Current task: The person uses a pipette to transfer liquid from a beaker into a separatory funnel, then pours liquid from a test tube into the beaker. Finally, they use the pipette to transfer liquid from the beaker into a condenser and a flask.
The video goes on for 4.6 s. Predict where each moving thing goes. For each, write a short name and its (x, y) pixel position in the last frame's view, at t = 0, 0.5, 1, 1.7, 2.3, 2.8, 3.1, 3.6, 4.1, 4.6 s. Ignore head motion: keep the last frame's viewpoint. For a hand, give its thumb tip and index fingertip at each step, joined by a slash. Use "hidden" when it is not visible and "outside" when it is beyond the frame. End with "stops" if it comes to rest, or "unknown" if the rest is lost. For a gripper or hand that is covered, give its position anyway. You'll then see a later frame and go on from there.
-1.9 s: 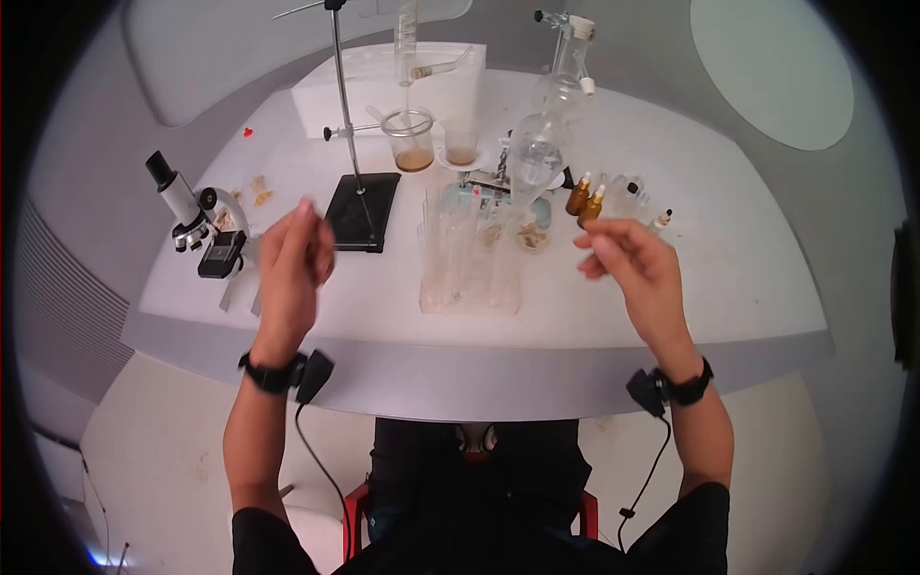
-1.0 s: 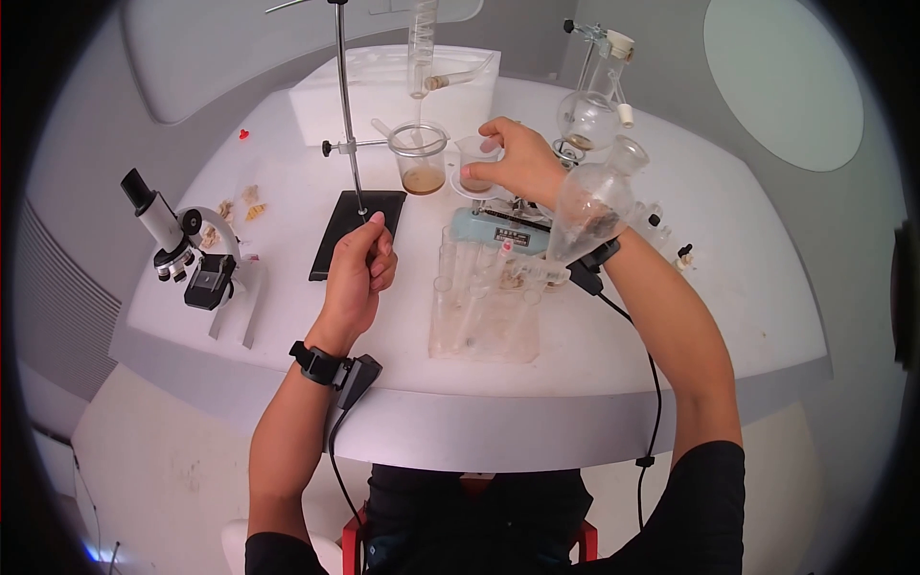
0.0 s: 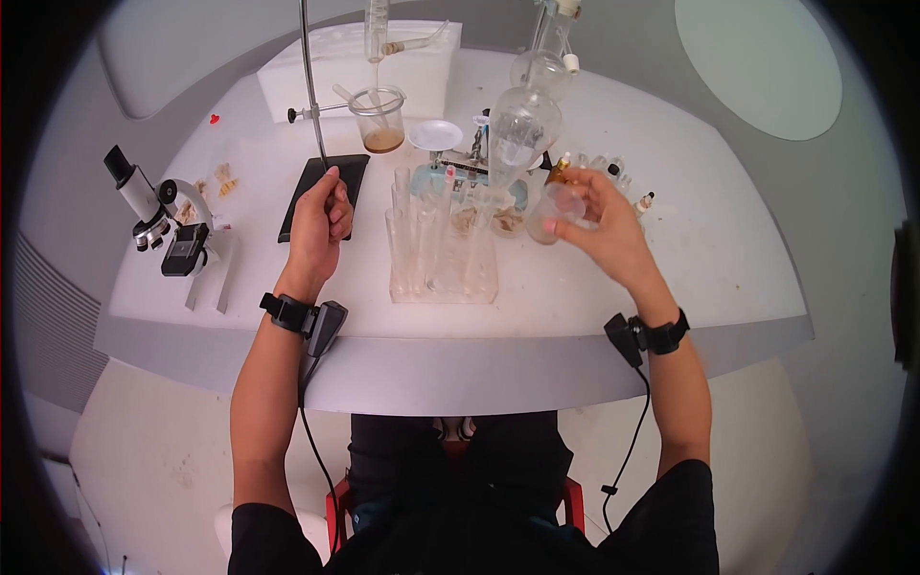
small translucent plastic beaker: (555, 213) (545, 253) (547, 261) stops
clear plastic pipette: (359, 111) (359, 111) (359, 111) (359, 111) (355, 95) (310, 106) (263, 236) (536, 336) hidden hidden
left hand: (333, 171)/(337, 197) (337, 169)/(342, 197) (343, 171)/(348, 199) (348, 94)/(329, 85) (337, 67)/(329, 73) (279, 123)/(268, 115) (230, 289)/(207, 272) (519, 401)/(539, 390) (595, 303)/(602, 290) (608, 290)/(614, 267)
right hand: (550, 224)/(566, 175) (539, 265)/(552, 215) (544, 280)/(552, 224) (583, 222)/(584, 203) (580, 221)/(584, 202) (586, 219)/(590, 200) (617, 211)/(616, 192) (569, 410)/(592, 361) (601, 307)/(606, 268) (595, 266)/(593, 251)

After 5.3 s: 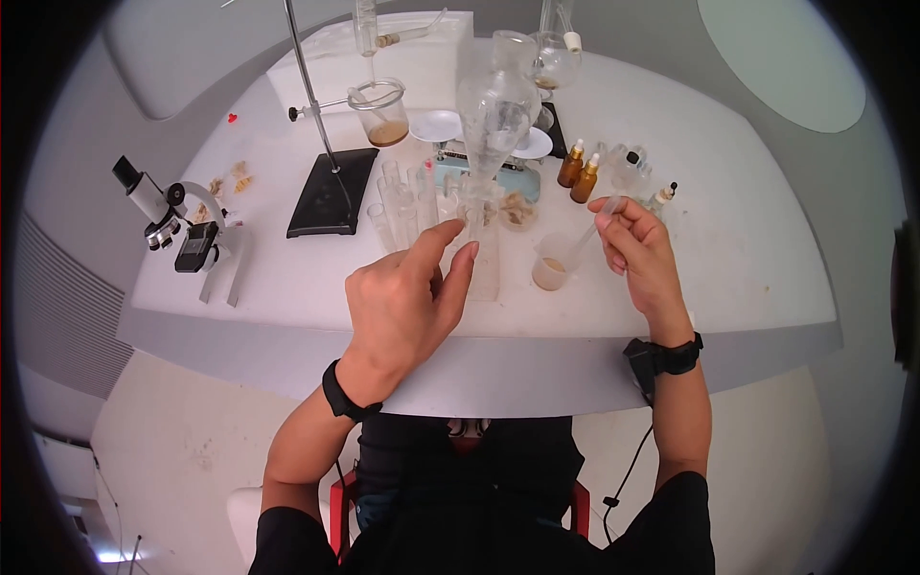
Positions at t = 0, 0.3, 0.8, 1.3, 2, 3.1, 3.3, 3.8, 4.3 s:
left hand: (464, 250)/(456, 229) (449, 258)/(443, 237) (513, 390)/(518, 387) (363, 329)/(382, 341) (323, 174)/(320, 206) (323, 195)/(334, 198) stops

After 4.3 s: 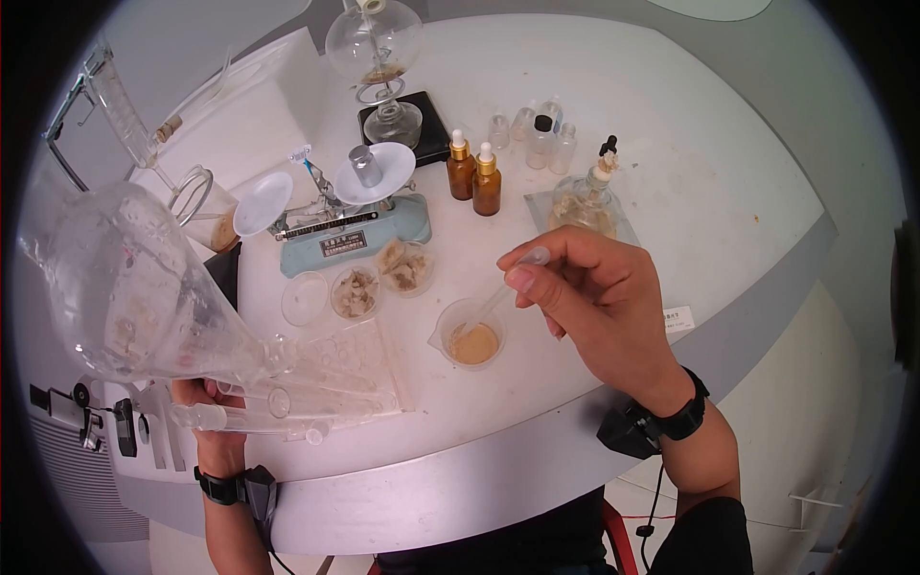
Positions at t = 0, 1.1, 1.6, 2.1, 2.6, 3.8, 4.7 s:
clear plastic pipette: (493, 300) (491, 306) (496, 305) (498, 315) (501, 318) hidden hidden
left hand: (187, 349)/(195, 342) (187, 347)/(197, 343) (183, 333)/(194, 353) (182, 326)/(195, 356) (174, 329)/(189, 360) stops

